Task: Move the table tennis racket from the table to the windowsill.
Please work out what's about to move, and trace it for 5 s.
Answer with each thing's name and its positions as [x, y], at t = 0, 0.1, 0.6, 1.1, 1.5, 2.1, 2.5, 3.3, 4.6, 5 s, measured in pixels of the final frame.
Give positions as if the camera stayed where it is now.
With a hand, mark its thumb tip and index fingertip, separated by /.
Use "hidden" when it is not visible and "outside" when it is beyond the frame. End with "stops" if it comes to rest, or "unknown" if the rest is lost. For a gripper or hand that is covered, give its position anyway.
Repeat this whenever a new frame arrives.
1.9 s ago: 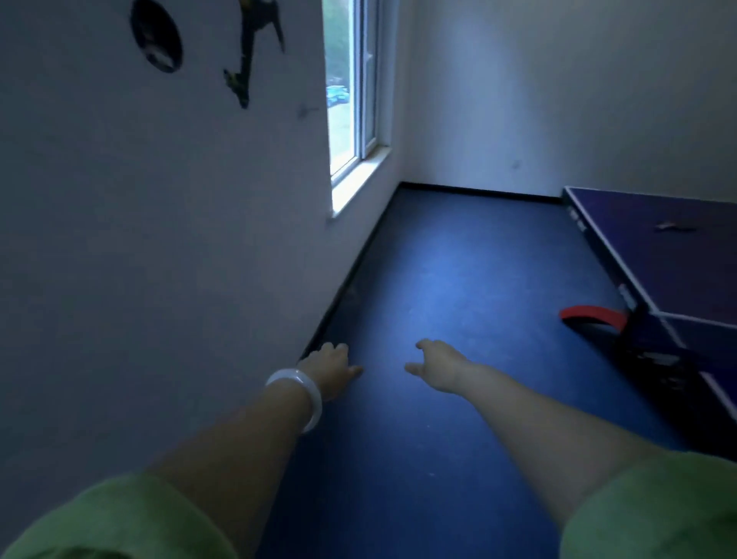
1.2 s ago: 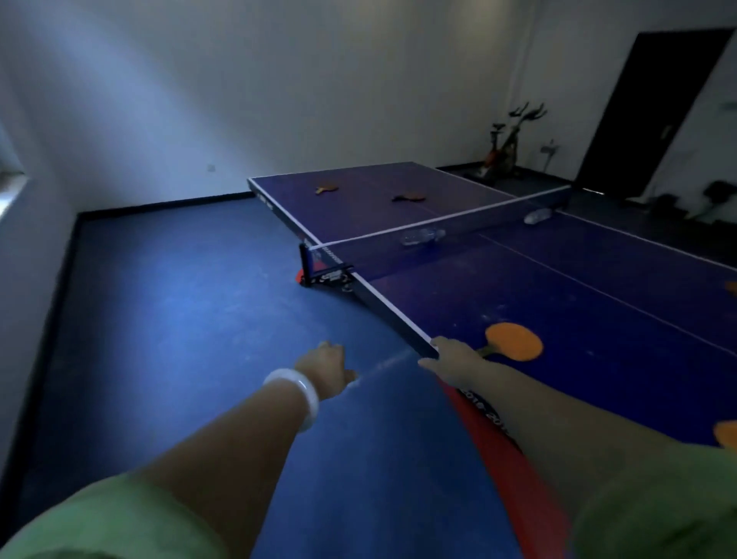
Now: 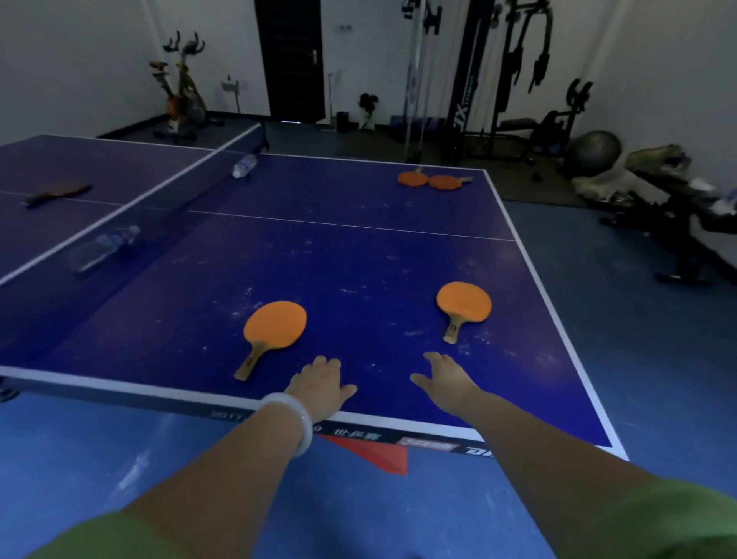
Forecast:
orange table tennis racket: [463, 304] [463, 304] [463, 304] [462, 296] [449, 303] [360, 317] [332, 332] [325, 320] outside outside
orange table tennis racket: [273, 328] [273, 328] [273, 328] [273, 328] [273, 328] [273, 328] [278, 326] [257, 325] outside outside
left hand: [354, 385]/[338, 367] [373, 371]/[356, 353] [405, 344]/[385, 323] [405, 343]/[374, 317] [405, 342]/[373, 317] [323, 346]/[313, 335] [278, 355]/[247, 345] [256, 356]/[247, 358] outside outside
right hand: [413, 371]/[429, 348] [429, 359]/[443, 339] [450, 334]/[463, 335] [441, 325]/[467, 325] [444, 333]/[450, 339] [361, 358]/[369, 361] [327, 373]/[339, 377] [327, 363]/[336, 367] outside outside

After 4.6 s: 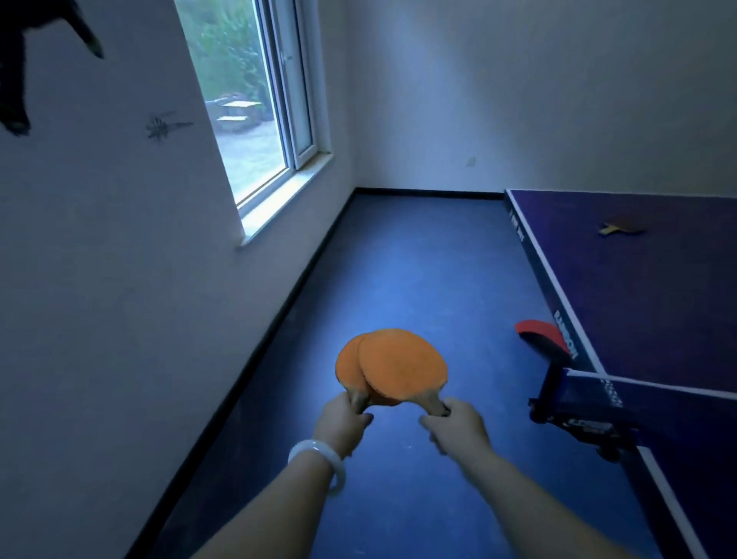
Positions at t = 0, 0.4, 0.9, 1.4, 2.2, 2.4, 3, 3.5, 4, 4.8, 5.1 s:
orange table tennis racket: [403, 367] [392, 263] [341, 210] [331, 178] [279, 179] [269, 185] [253, 206] [249, 212] stops
orange table tennis racket: [355, 369] [358, 281] [316, 228] [314, 193] [268, 192] [257, 195] [244, 213] [243, 221] [259, 225] stops
left hand: [365, 417]/[361, 413] [371, 309]/[365, 310] [328, 249]/[322, 248] [322, 209]/[317, 209] [279, 203]/[277, 204] [271, 203]/[268, 206] [262, 214]/[259, 219] [262, 224]/[256, 227] stops
right hand: [425, 424]/[433, 428] [411, 302]/[415, 300] [359, 237]/[363, 234] [347, 196]/[349, 195] [296, 188]/[298, 186] [287, 193]/[288, 190] [269, 209]/[270, 211] [267, 217]/[268, 217] [269, 221]/[267, 221] [269, 219]/[268, 220] [274, 217]/[270, 220]

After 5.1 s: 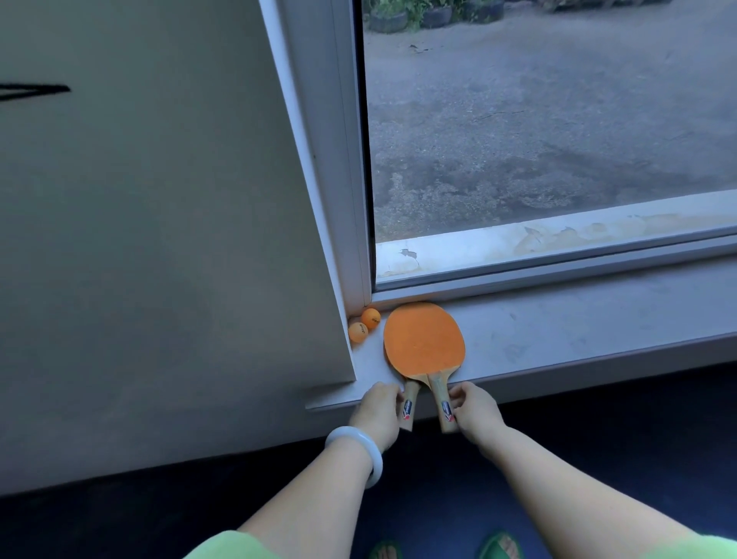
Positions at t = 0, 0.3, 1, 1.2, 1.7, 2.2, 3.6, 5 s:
left hand: [389, 412]/[401, 399] [394, 409]/[413, 405] [655, 420]/[685, 437] outside outside outside unknown
right hand: [462, 410]/[452, 402] [479, 404]/[465, 396] outside outside outside unknown

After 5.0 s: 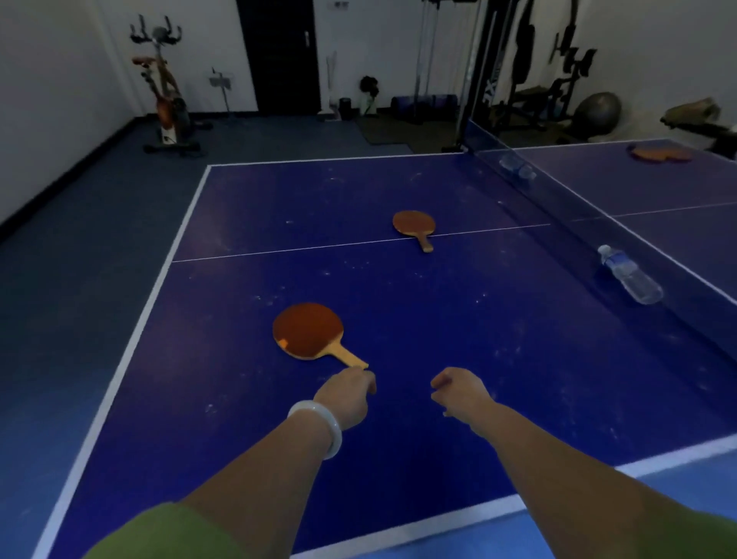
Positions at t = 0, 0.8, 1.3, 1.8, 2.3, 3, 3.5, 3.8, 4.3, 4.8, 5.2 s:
dark red racket with red-brown handle: [415, 226] [415, 226] [415, 226] [413, 227] [432, 265] [413, 287] [395, 300] [395, 300] [406, 324] [343, 329] outside
dark red racket with pale handle and orange patch: [311, 332] [311, 332] [311, 332] [311, 332] [311, 332] [311, 332] [311, 329] [315, 328] [339, 339] [293, 406] outside
left hand: [360, 397]/[374, 388] [411, 302]/[401, 292] [419, 299]/[380, 276] [419, 298]/[380, 276] [419, 297]/[380, 277] [401, 318]/[369, 305] [359, 343]/[333, 351] [353, 350]/[335, 354] [369, 364]/[363, 368] [346, 431]/[351, 449] outside
right hand: [438, 396]/[434, 389] [443, 301]/[443, 300] [427, 253]/[437, 247] [417, 248]/[429, 243] [440, 293]/[446, 291] [426, 311]/[433, 318] [411, 330]/[419, 334] [411, 330]/[418, 334] [430, 362]/[433, 364] [387, 364]/[396, 368] outside

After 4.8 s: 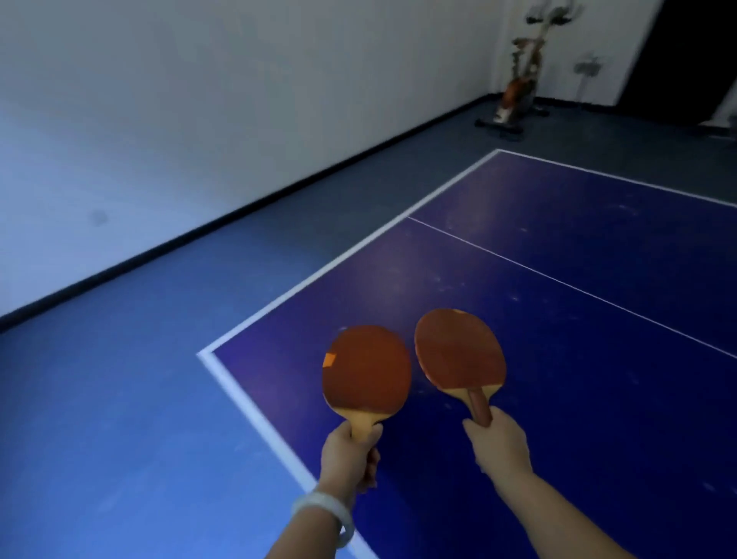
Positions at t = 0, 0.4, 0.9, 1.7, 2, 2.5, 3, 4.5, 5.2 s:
dark red racket with red-brown handle: [461, 354] [200, 435] outside hidden hidden hidden hidden hidden hidden
dark red racket with pale handle and orange patch: [366, 375] outside hidden hidden hidden hidden hidden hidden hidden
left hand: [377, 431]/[368, 447] outside unknown
right hand: [469, 420]/[473, 432] [247, 499]/[251, 495] outside unknown

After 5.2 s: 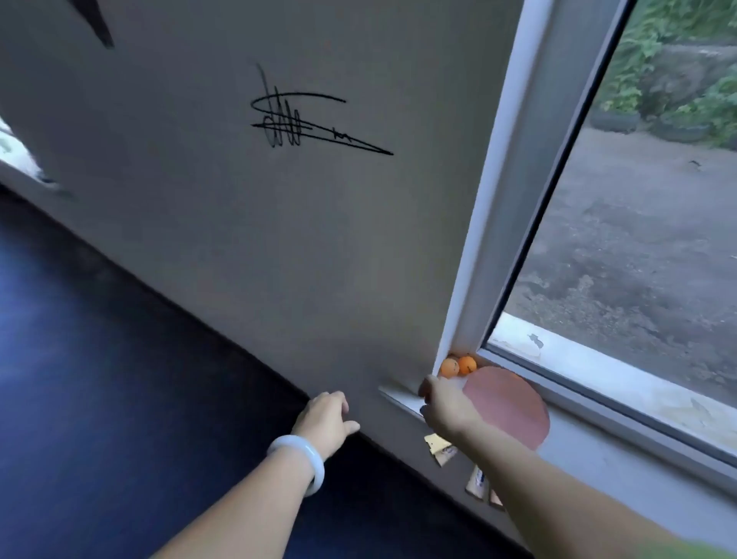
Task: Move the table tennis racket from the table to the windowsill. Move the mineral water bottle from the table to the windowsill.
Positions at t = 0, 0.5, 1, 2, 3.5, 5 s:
left hand: [355, 418]/[345, 410] outside unknown
right hand: [433, 403]/[424, 391] [192, 488]/[182, 482] outside unknown

